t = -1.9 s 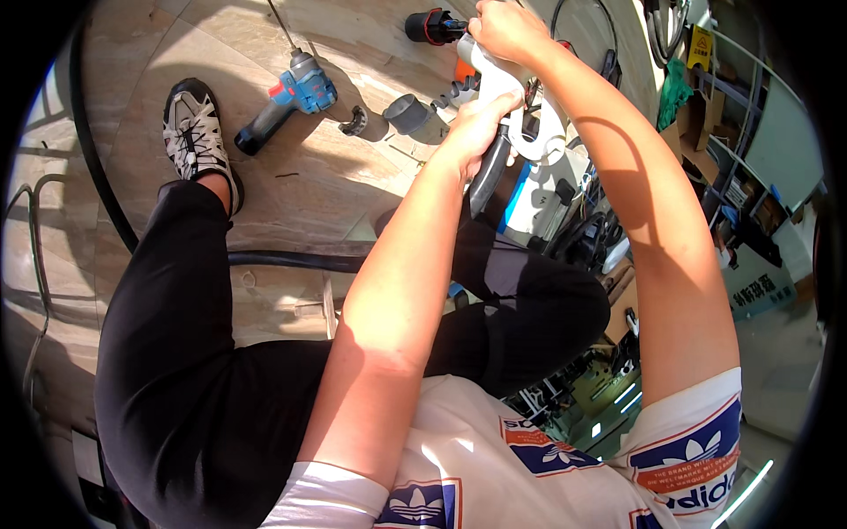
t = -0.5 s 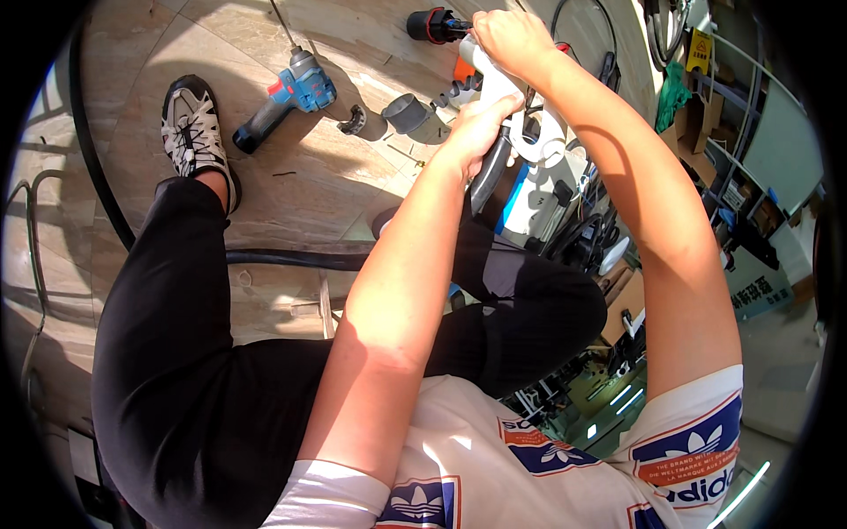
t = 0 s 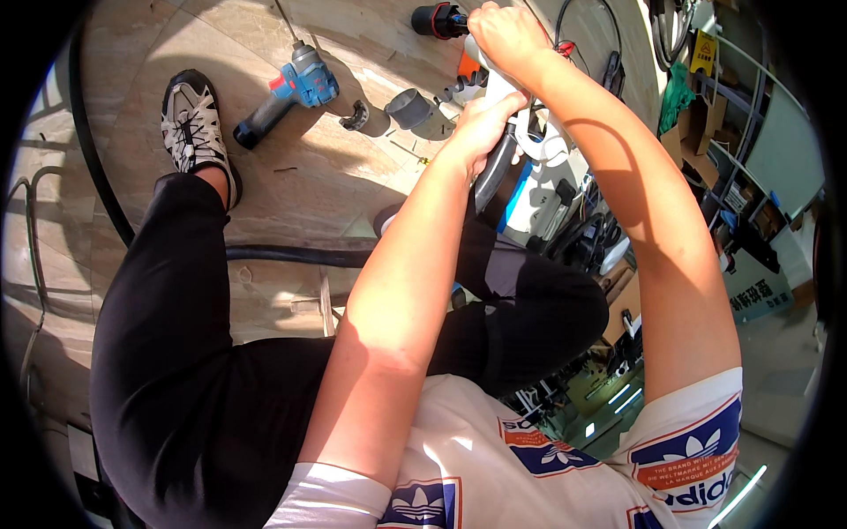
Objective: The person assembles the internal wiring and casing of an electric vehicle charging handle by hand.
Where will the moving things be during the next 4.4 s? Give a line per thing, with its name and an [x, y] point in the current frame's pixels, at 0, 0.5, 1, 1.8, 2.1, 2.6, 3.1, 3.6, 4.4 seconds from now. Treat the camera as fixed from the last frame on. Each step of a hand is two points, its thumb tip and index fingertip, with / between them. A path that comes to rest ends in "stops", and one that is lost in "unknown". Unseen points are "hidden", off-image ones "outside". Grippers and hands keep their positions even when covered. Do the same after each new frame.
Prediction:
white EV charging handle with black cable: [500, 82] [501, 82] [500, 79] [506, 78] [504, 80] [500, 79] [516, 63] [519, 71] [493, 82]
black and orange screwdriver: [463, 20] [469, 25] [463, 19] [473, 24] [467, 20] [463, 21] [510, 94] [549, 134] [461, 177]
left hand: [524, 98]/[528, 109] [526, 99]/[527, 111] [524, 96]/[526, 104] [527, 96]/[531, 108] [527, 95]/[532, 106] [525, 96]/[529, 107] [522, 99]/[530, 106] [523, 101]/[530, 113] [470, 109]/[447, 107]
right hand: [484, 35]/[499, 24] [483, 36]/[491, 29] [479, 30]/[482, 26] [487, 33]/[493, 31] [484, 29]/[485, 29] [485, 30]/[490, 31] [520, 123]/[526, 91] [539, 165]/[541, 151] [450, 193]/[440, 190]

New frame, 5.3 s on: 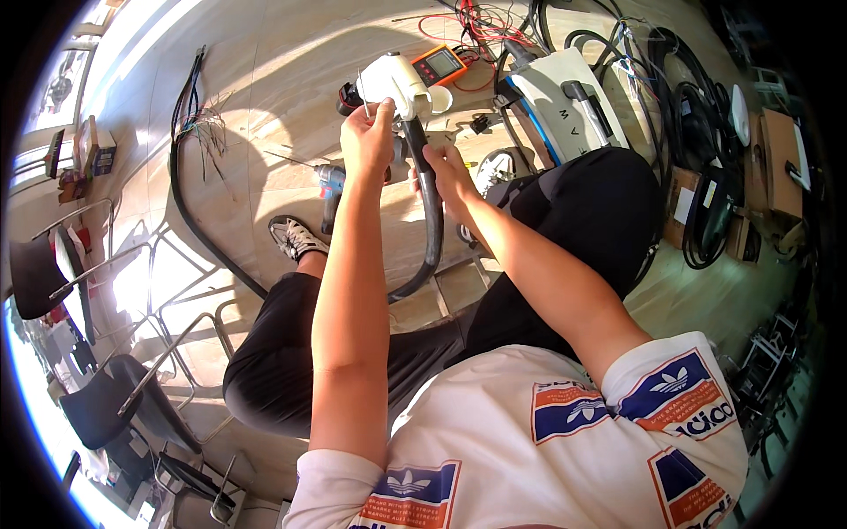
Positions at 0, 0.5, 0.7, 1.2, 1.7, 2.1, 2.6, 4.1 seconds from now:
white EV charging handle with black cable: [394, 86] [388, 88] [385, 89] [442, 107] [418, 113] [413, 124] [404, 138] [398, 139]
black and orange screwdriver: [414, 172] [415, 209] [418, 219] [452, 227] [436, 232] [345, 174] [372, 162] hidden
left hand: [390, 101]/[388, 113] [446, 215]/[429, 208] [447, 212]/[432, 210] [480, 242]/[460, 231] [464, 238]/[457, 234] [353, 176]/[357, 173] [375, 162]/[377, 176] [370, 134]/[370, 131]
right hand: [423, 148]/[429, 157] [417, 143]/[411, 159] [413, 150]/[412, 161] [435, 73]/[435, 90] [413, 94]/[426, 105] [404, 103]/[420, 121] [400, 132]/[413, 147] [373, 110]/[383, 126]

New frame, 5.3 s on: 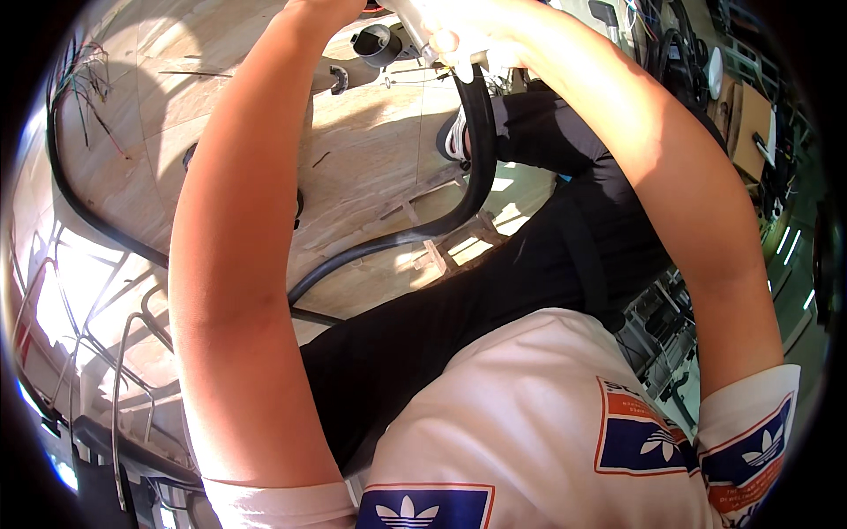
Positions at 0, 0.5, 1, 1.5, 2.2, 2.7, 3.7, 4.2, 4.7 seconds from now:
white EV charging handle with black cable: [431, 21] [443, 10] [442, 8] [464, 0] outside [392, 18] [339, 142] [354, 137] [456, 132]
black and orange screwdriver: hidden hidden outside outside outside [459, 22] [400, 14] [393, 21] hidden
left hand: outside outside outside outside [375, 43]/[327, 59] [294, 18]/[233, 28] [163, 238]/[94, 281] [174, 233]/[90, 279] [195, 245]/[66, 380]
right hand: outside outside outside outside outside [490, 70]/[448, 41] [403, 22]/[406, 16] [378, 14]/[386, 9] [381, 223]/[319, 37]

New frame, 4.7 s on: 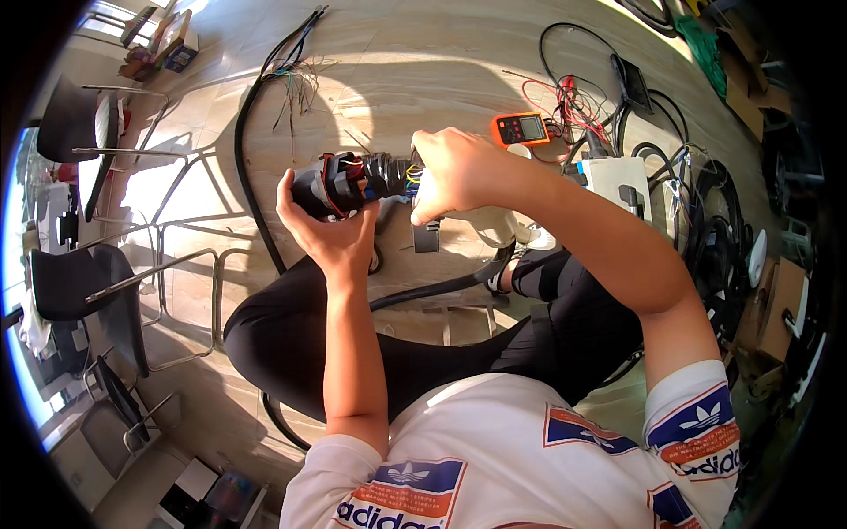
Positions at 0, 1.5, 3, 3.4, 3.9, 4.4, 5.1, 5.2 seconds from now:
white EV charging handle with black cable: [457, 201] [439, 227] [482, 175] [484, 139] [491, 136] [469, 136] [406, 97] [407, 97]
left hand: [367, 191]/[287, 170] [377, 185]/[311, 159] [430, 134]/[383, 104] [456, 175]/[451, 187] [505, 212]/[490, 209] [483, 213]/[471, 209] [407, 155]/[403, 153] [397, 152]/[395, 149]
right hand: [423, 221]/[432, 161] [436, 251]/[423, 199] [457, 145]/[441, 152] [462, 105]/[452, 125] [481, 107]/[472, 120] [484, 169]/[489, 170] [486, 119]/[490, 114] [474, 114]/[477, 108]

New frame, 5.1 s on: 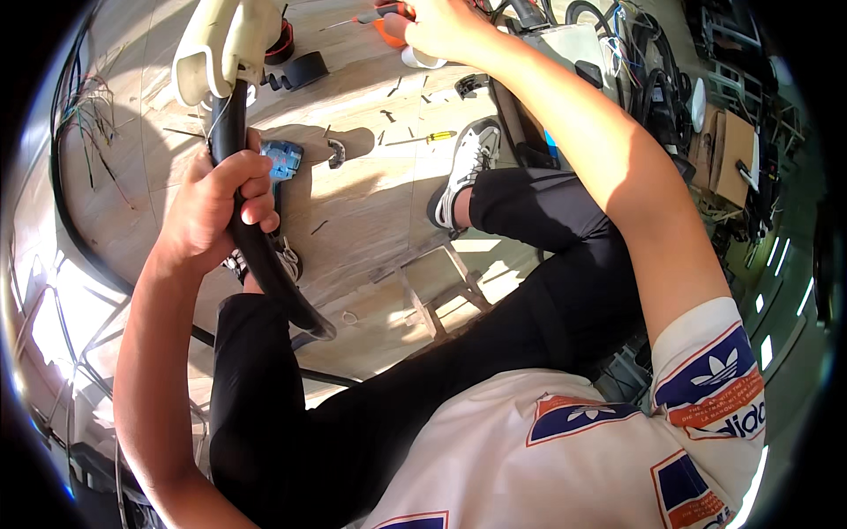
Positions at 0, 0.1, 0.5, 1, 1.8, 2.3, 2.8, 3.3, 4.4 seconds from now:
white EV charging handle with black cable: [228, 37] [230, 34] [238, 28] [322, 30] [317, 32] [313, 32] [307, 38] [306, 36] [304, 28]
black and orange screwdriver: [371, 16] [353, 14] outside outside [262, 11] [254, 14] [249, 21] [251, 16] [245, 31]
left hand: [275, 148]/[266, 145] [254, 151]/[247, 144] [239, 160]/[230, 153] [364, 163]/[357, 154] [378, 146]/[373, 136] [379, 144]/[375, 137] [371, 143]/[370, 137] stops
right hand: [394, 14]/[397, 3] [369, 11]/outside outside outside [265, 7]/outside [256, 10]/outside [244, 14]/outside [253, 14]/outside [257, 21]/[247, 13]

